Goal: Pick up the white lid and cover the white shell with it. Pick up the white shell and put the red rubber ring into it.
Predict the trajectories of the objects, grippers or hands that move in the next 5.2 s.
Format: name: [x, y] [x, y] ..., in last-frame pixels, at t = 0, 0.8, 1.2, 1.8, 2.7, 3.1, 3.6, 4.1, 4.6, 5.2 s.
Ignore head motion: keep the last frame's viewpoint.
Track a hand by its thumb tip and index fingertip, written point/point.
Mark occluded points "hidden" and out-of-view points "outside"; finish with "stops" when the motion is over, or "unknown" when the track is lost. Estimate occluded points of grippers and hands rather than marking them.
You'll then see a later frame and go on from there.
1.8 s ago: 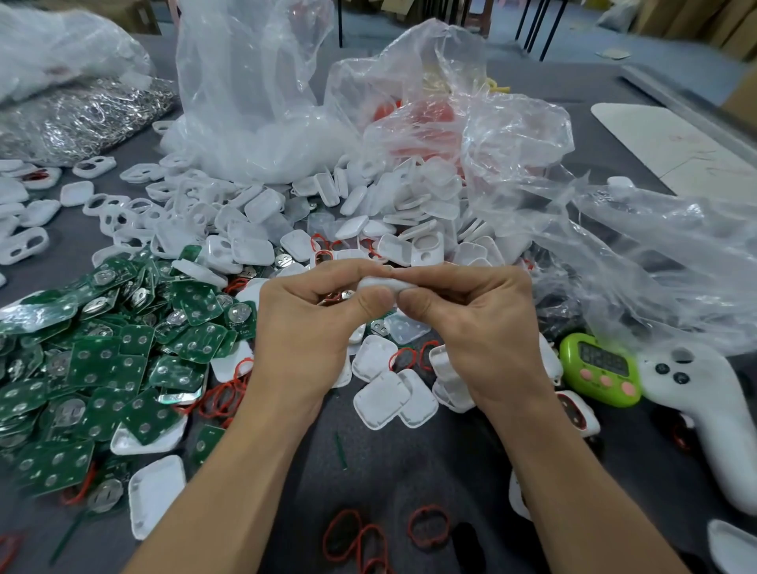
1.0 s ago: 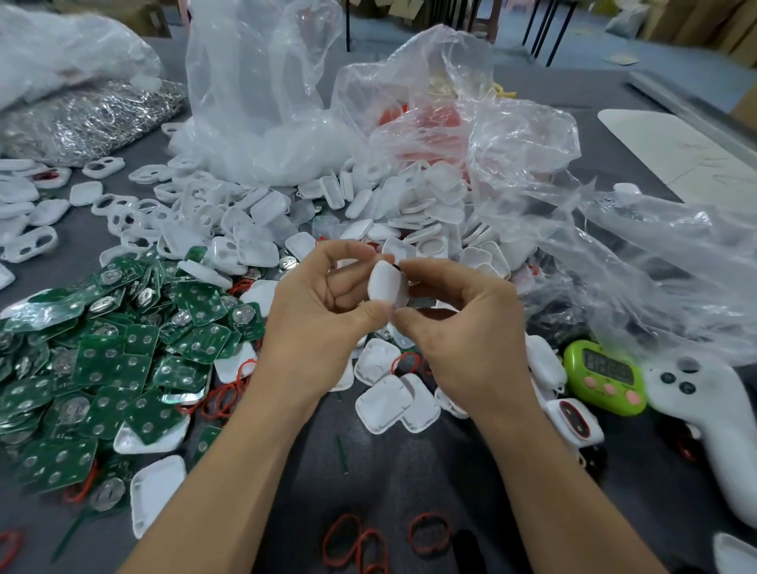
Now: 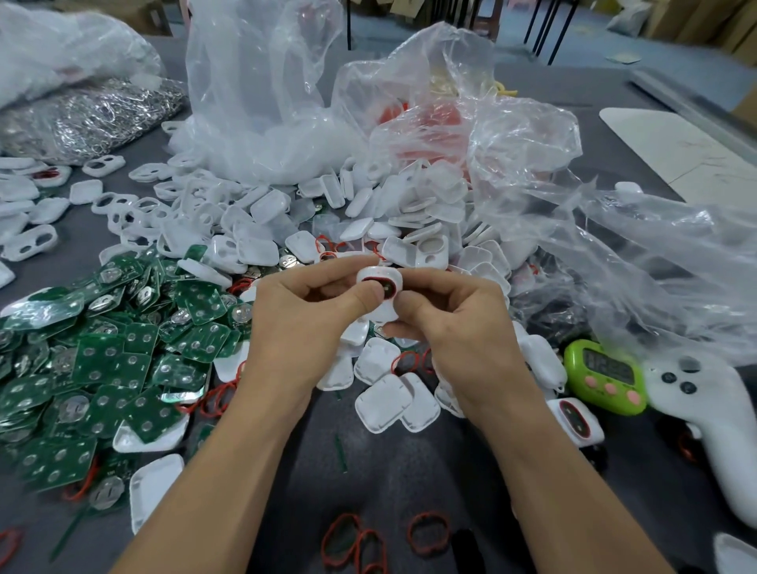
white shell with red-ringed black face: [380, 288] [383, 292] [386, 284] [382, 286] [396, 297] [400, 319] [399, 314] [398, 324] [407, 322] [399, 328]
white plastic lid: hidden hidden hidden [391, 283] [439, 315] [441, 337] stops
green circuit board with coin battery: hidden hidden hidden hidden [394, 292] [399, 310] [416, 304] [417, 311] [417, 313] [426, 303]
left hand: [384, 287]/[379, 256] [390, 297]/[389, 277] [379, 294]/[382, 260] [386, 297]/[393, 246] [382, 286]/[408, 245] [393, 301]/[415, 258] [391, 301]/[411, 259] [392, 307]/[419, 291] [395, 321]/[424, 288] [397, 336]/[429, 297]
right hand: [397, 297]/[380, 277] [392, 308]/[382, 287] [398, 302]/[396, 275] [393, 309]/[401, 291] [453, 283]/[448, 274] [401, 311]/[391, 279] [424, 307]/[434, 288] [428, 290]/[430, 291] [425, 289]/[422, 286] [438, 286]/[436, 283]

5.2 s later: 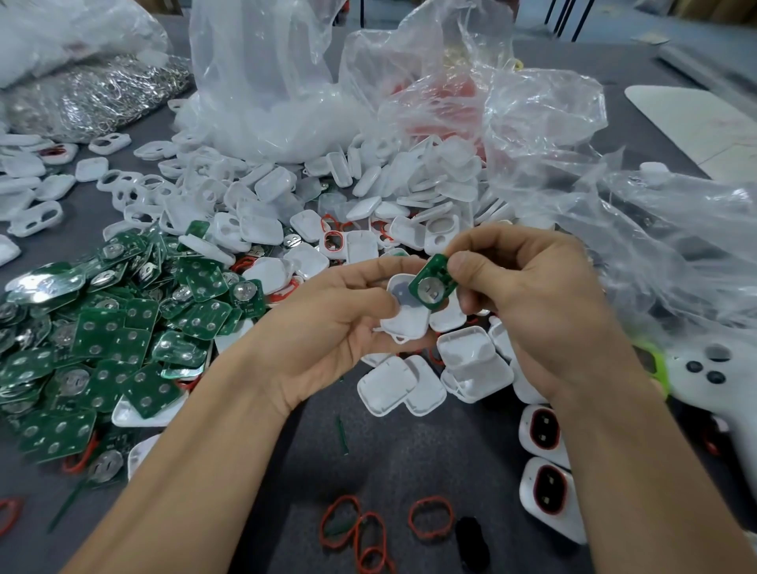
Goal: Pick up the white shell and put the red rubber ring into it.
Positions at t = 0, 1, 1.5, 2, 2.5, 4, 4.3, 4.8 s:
white shell with red-ringed black face: [405, 309] [394, 311] [379, 294] [405, 304] [410, 309] [410, 306] [405, 308] [396, 303]
green circuit board with coin battery: [433, 283] [444, 271] [444, 269] [421, 297] [412, 304] [412, 301] [402, 299] [396, 296]
left hand: [402, 317]/[436, 276] [406, 305]/[415, 287] [385, 292]/[395, 268] [388, 297]/[421, 272] [398, 300]/[430, 276] [409, 313]/[434, 273] [409, 318]/[426, 272] [402, 313]/[418, 273]
right hand: [447, 265]/[444, 261] [457, 256]/[458, 252] [455, 256]/[457, 252] [434, 275]/[427, 275] [421, 277]/[413, 278] [416, 277]/[420, 275] [409, 276]/[418, 276] [484, 300]/[479, 298]

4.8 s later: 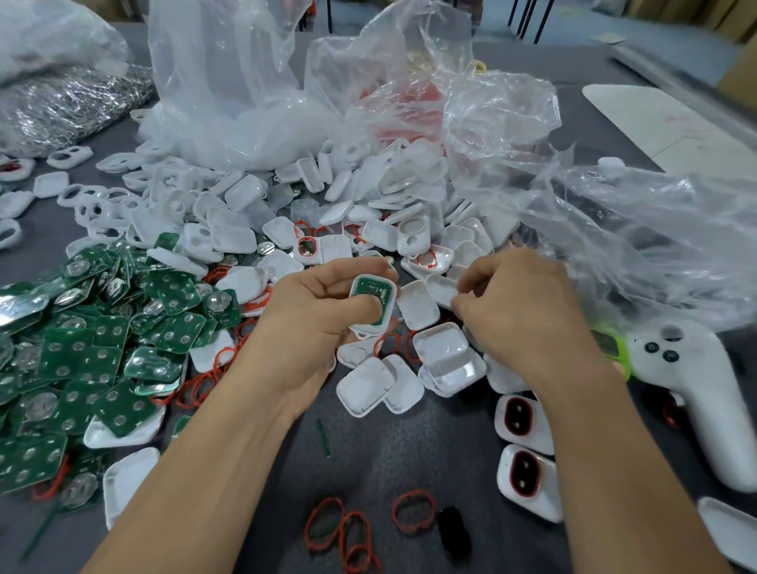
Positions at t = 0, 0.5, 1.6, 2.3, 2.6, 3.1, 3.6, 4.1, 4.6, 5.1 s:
white shell with red-ringed black face: [371, 304] [358, 294] [364, 298] [363, 289] [356, 279] [351, 267] [364, 272] [358, 275] [376, 286] [372, 280]
white plastic lid: [418, 304] [415, 306] [394, 270] [384, 259] [368, 268] [350, 256] [346, 260] [341, 262] [363, 277] [358, 271]
green circuit board with coin battery: [371, 297] [358, 287] [365, 295] [362, 284] [352, 272] [348, 262] hidden hidden hidden hidden
left hand: [378, 314]/[391, 274] [370, 295]/[374, 259] [364, 290]/[375, 265] [345, 294]/[366, 259] [354, 299]/[370, 247] [359, 295]/[361, 243] [372, 285]/[355, 251] [364, 277]/[351, 239] [376, 278]/[387, 253] [364, 261]/[376, 247]
right hand: [457, 296]/[452, 294] [408, 303]/[416, 288] [409, 264]/[393, 254] [410, 262]/[408, 257] [401, 266]/[396, 260] [370, 279]/[379, 263] [347, 274]/[377, 277] [384, 258]/[382, 252] [381, 266]/[380, 268] [373, 270]/[373, 263]

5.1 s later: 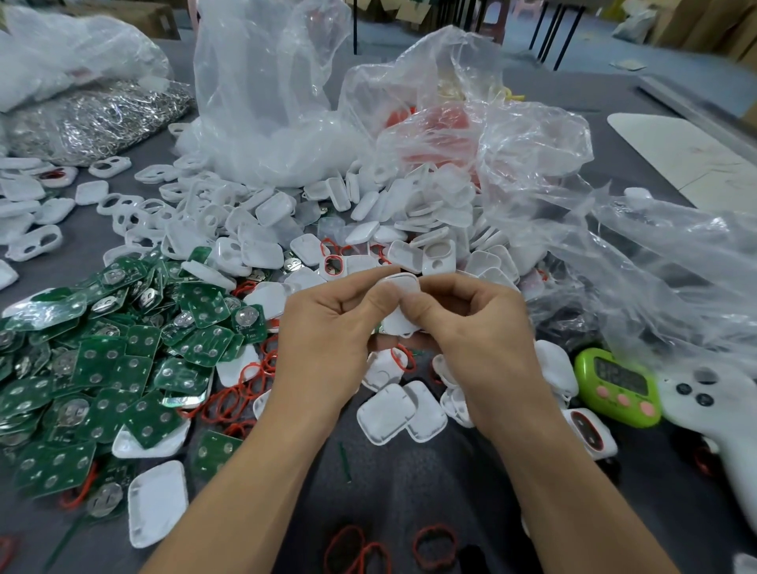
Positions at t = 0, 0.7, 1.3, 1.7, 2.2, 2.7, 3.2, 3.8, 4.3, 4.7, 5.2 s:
white shell with red-ringed black face: [400, 305] [395, 296] [394, 289] [396, 289] [395, 293] [403, 317] [402, 317] [392, 310] [389, 318] stops
white plastic lid: [400, 305] [402, 296] [403, 288] [404, 289] [396, 291] [403, 316] [402, 317] [392, 310] [389, 317] stops
left hand: [393, 285]/[406, 273] [376, 284]/[400, 280] [375, 285]/[400, 279] [381, 284]/[398, 278] [383, 295]/[392, 280] [386, 308]/[399, 291] [395, 297]/[399, 283] [391, 296]/[399, 280] [382, 298]/[389, 293] [385, 298]/[398, 291] [393, 305]/[402, 298]
right hand: [402, 295]/[401, 288] [388, 312]/[405, 277] [394, 306]/[419, 263] [392, 301]/[413, 271] [394, 316]/[413, 278] [406, 307]/[408, 295] [396, 297]/[400, 294] [405, 321]/[392, 305] [400, 315]/[385, 304] [404, 320]/[395, 306] [409, 302]/[404, 295]

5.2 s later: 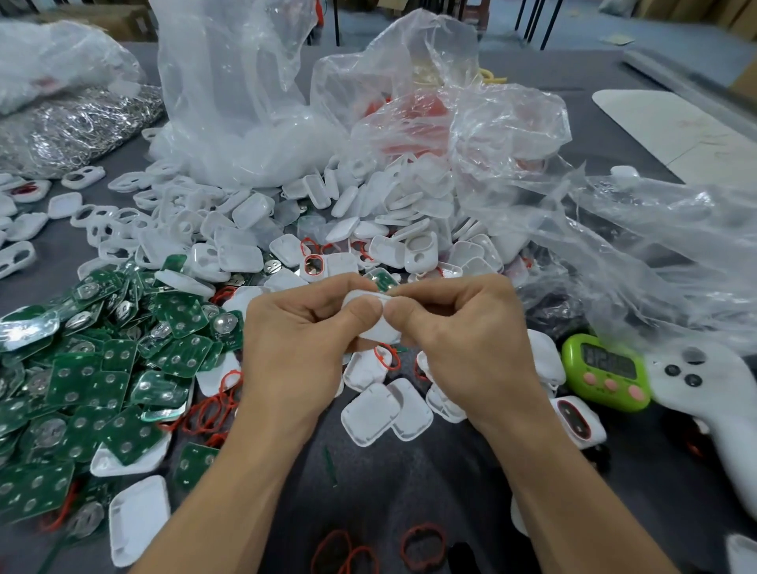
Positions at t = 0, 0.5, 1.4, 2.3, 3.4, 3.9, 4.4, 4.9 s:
white shell with red-ringed black face: [373, 317] [382, 282] [365, 281] [382, 308] [389, 308] [385, 299] [385, 295] [375, 290]
white plastic lid: [373, 316] [382, 280] [365, 278] hidden hidden [385, 293] [382, 289] [380, 283]
left hand: [372, 304]/[380, 296] [382, 301]/[380, 303] [364, 282]/[338, 347] [380, 288]/[385, 273] [384, 296]/[379, 275] [376, 300]/[366, 281] [386, 302]/[376, 265] [385, 296]/[364, 270]
right hand: [386, 300]/[380, 293] [396, 285]/[394, 286] [376, 296]/[374, 295] [379, 316]/[358, 304] [386, 337]/[365, 306] [395, 297]/[386, 279] [395, 297]/[391, 272] [386, 302]/[384, 284]

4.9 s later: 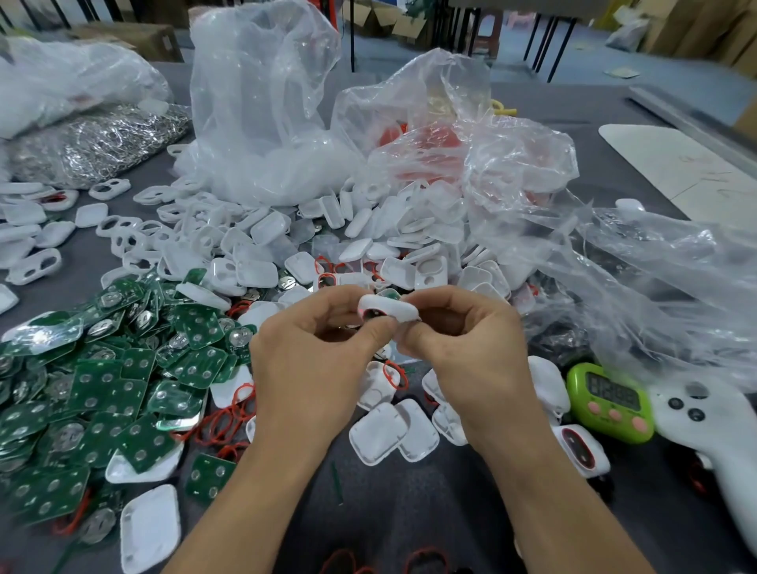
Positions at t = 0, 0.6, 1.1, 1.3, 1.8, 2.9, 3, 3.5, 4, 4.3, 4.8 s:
white shell with red-ringed black face: [386, 310] [398, 328] [555, 382] [574, 398] [584, 394] stops
white plastic lid: [392, 304] [479, 342] [555, 376] [574, 395] [586, 391] stops
white rounded plastic case half: hidden [353, 291] [353, 291] [353, 291] [383, 308] [372, 308] [364, 301] [412, 328] [395, 344] [388, 317] [356, 298]
white plastic shell: hidden hidden hidden hidden hidden [425, 277] [436, 285] [441, 332] [406, 347] [401, 327] hidden
left hand: [397, 318]/[378, 292] [391, 320]/[403, 301] [416, 346]/[424, 314] [405, 351]/[414, 312] [353, 348]/[375, 326] [344, 308]/[357, 327] [335, 301]/[348, 320] [412, 327]/[404, 320] [393, 350]/[400, 329] [399, 300]/[399, 294] [381, 318]/[373, 258]
right hand: [397, 323]/[396, 305] [400, 352]/[392, 332] [598, 386]/[560, 367] [622, 433]/[567, 374] [501, 294]/[449, 265] [445, 284]/[440, 253] [448, 300]/[451, 260] [439, 339]/[451, 322] [408, 389]/[411, 370] [401, 354]/[408, 342] [420, 337]/[405, 334]

